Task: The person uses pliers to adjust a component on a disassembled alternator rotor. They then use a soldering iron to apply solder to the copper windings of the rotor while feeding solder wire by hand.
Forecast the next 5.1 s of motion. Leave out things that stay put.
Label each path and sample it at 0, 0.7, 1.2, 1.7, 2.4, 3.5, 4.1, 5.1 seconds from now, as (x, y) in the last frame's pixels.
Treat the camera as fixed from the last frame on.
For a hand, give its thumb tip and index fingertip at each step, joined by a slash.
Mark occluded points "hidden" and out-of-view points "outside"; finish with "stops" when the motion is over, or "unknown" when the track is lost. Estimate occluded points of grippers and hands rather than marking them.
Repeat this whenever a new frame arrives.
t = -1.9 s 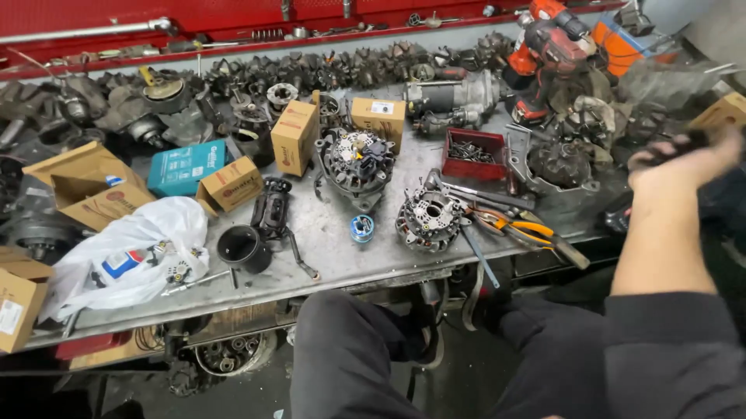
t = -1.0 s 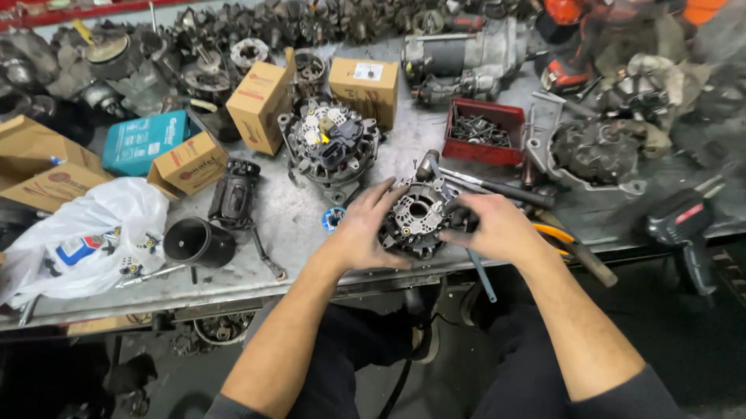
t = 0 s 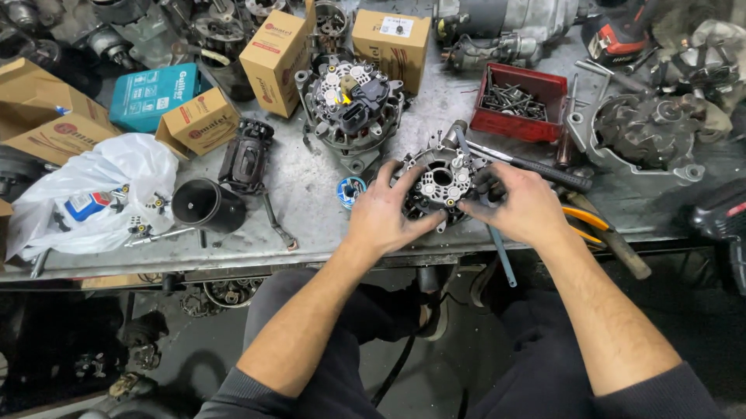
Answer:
alternator rear housing with rectifier: (441, 184) (440, 187) (432, 183) (426, 184) stops
needle-nose pliers with orange-grey handles: hidden (508, 186) (536, 176) (465, 274) (457, 273) (460, 274) (461, 273) (444, 273)
left hand: (441, 223)/(421, 165) (443, 239)/(416, 170) (446, 233)/(407, 173) (438, 230)/(405, 174) (441, 235)/(406, 175) (412, 234)/(397, 170) (428, 232)/(394, 194) (426, 231)/(396, 189)
right hand: (461, 208)/(480, 179) (506, 202)/(529, 178) (537, 195)/(566, 188) (467, 277)/(460, 272) (453, 274)/(450, 267) (465, 279)/(455, 274) (465, 274)/(456, 268) (449, 277)/(439, 270)

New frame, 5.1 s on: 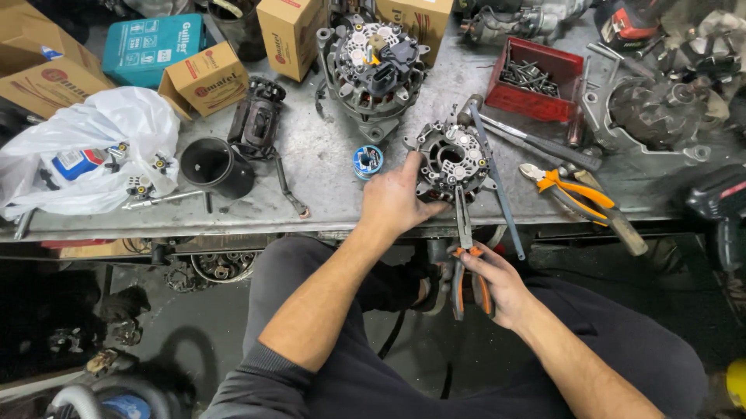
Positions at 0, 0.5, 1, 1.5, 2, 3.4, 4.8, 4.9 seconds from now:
needle-nose pliers with orange-grey handles: (466, 250) (466, 251) (469, 253) (505, 230) (521, 263) (531, 269) (534, 182) (532, 189)
right hand: (464, 256)/(452, 248) (463, 256)/(451, 251) (462, 255)/(454, 253) (504, 238)/(492, 241) (508, 286)/(515, 278) (529, 292)/(529, 272) (507, 218)/(527, 201) (497, 230)/(514, 216)

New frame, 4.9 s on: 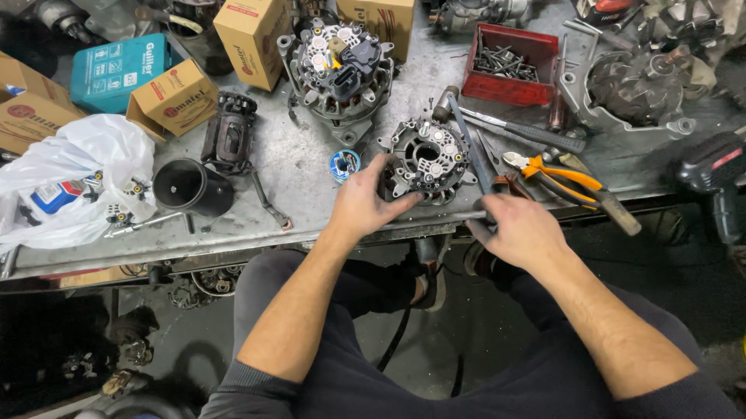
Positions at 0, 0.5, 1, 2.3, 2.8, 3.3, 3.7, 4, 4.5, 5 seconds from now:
left hand: (418, 199)/(394, 161) (417, 188)/(395, 161) (416, 189)/(394, 162) (432, 222)/(425, 194) (393, 194)/(377, 188) (402, 193)/(389, 190) (410, 223)/(414, 192) (408, 224)/(414, 191) (403, 210)/(400, 190) (399, 208)/(403, 185)
right hand: (472, 224)/(489, 208) (470, 246)/(478, 227) (470, 247)/(477, 228) (472, 248)/(483, 224) (482, 243)/(490, 221) (480, 245)/(489, 221) (480, 245)/(489, 221) (481, 246)/(492, 218) (486, 248)/(499, 231) (499, 207)/(520, 182)

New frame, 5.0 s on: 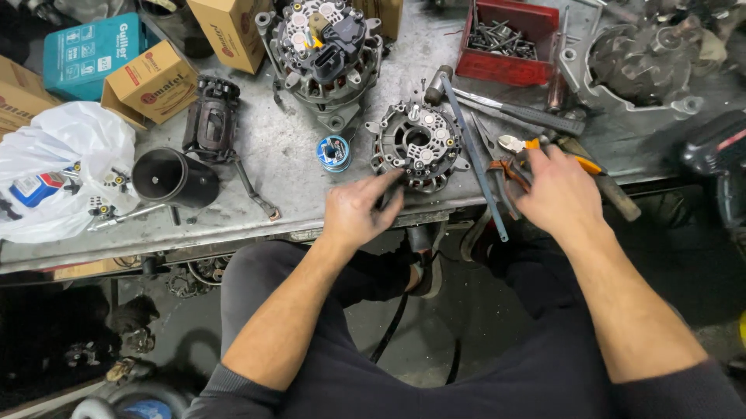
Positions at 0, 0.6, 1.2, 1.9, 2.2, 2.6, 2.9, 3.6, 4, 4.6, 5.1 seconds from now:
needle-nose pliers with orange-grey handles: (500, 164) (496, 167) (491, 203) (441, 237) (432, 238) (431, 240) (430, 238) (426, 241) (421, 243) (429, 242) (432, 239)
left hand: (398, 194)/(402, 170) (388, 191)/(389, 170) (389, 186)/(366, 147) (389, 189)/(364, 144) (390, 191)/(367, 146) (391, 193)/(368, 148) stops
right hand: (504, 191)/(526, 164) (494, 186)/(521, 156) (496, 208)/(490, 187) (438, 250)/(438, 237) (433, 251)/(431, 233) (433, 248)/(430, 240) (430, 246)/(430, 240) (427, 246)/(426, 243) (423, 246)/(422, 245) (431, 246)/(429, 244) (424, 241)/(432, 224)

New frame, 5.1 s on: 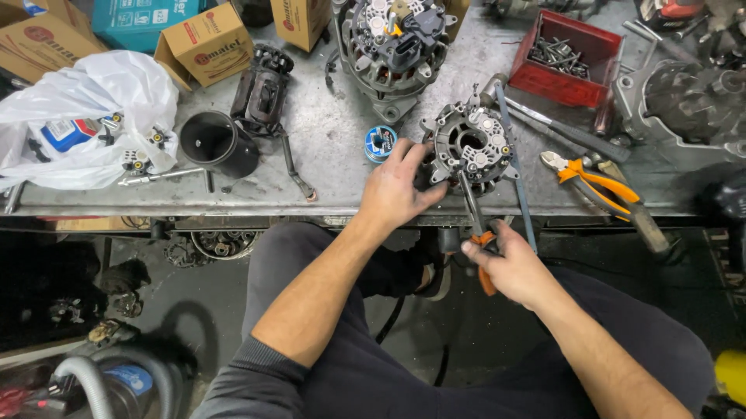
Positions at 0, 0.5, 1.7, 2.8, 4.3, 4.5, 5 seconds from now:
needle-nose pliers with orange-grey handles: (480, 239) (481, 243) (492, 246) (495, 241) hidden (536, 171) (540, 172)
left hand: (443, 188)/(429, 145) (453, 178)/(426, 154) (463, 176)/(423, 152) (453, 182)/(425, 153) (448, 182)/(430, 145) (448, 179)/(430, 139) (443, 177)/(427, 140)
right hand: (461, 241)/(470, 226) (470, 252)/(468, 244) (481, 256)/(478, 245) (488, 247)/(479, 241) (545, 198)/(562, 179) (544, 185)/(559, 171) (549, 202)/(581, 203)

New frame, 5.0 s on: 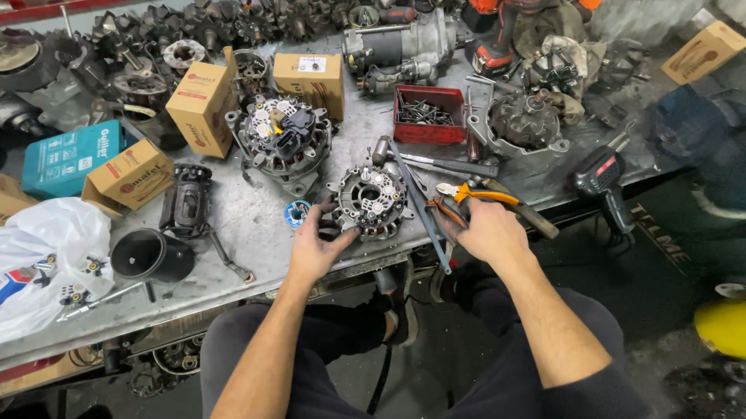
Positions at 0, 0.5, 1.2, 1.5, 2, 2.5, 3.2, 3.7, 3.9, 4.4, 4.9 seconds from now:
blue hacksaw blade: (421, 207) (416, 200) (416, 170) (419, 166) (412, 163) (409, 160) stops
right hand: (444, 224)/(471, 217) (429, 267)/(454, 250) (446, 223)/(459, 220) (458, 208)/(468, 204) (460, 210)/(470, 192) (482, 207)/(482, 189) (569, 232)/(546, 205) (577, 247)/(570, 239) (581, 252)/(579, 246) (566, 226)/(582, 217) (569, 199)/(581, 205)

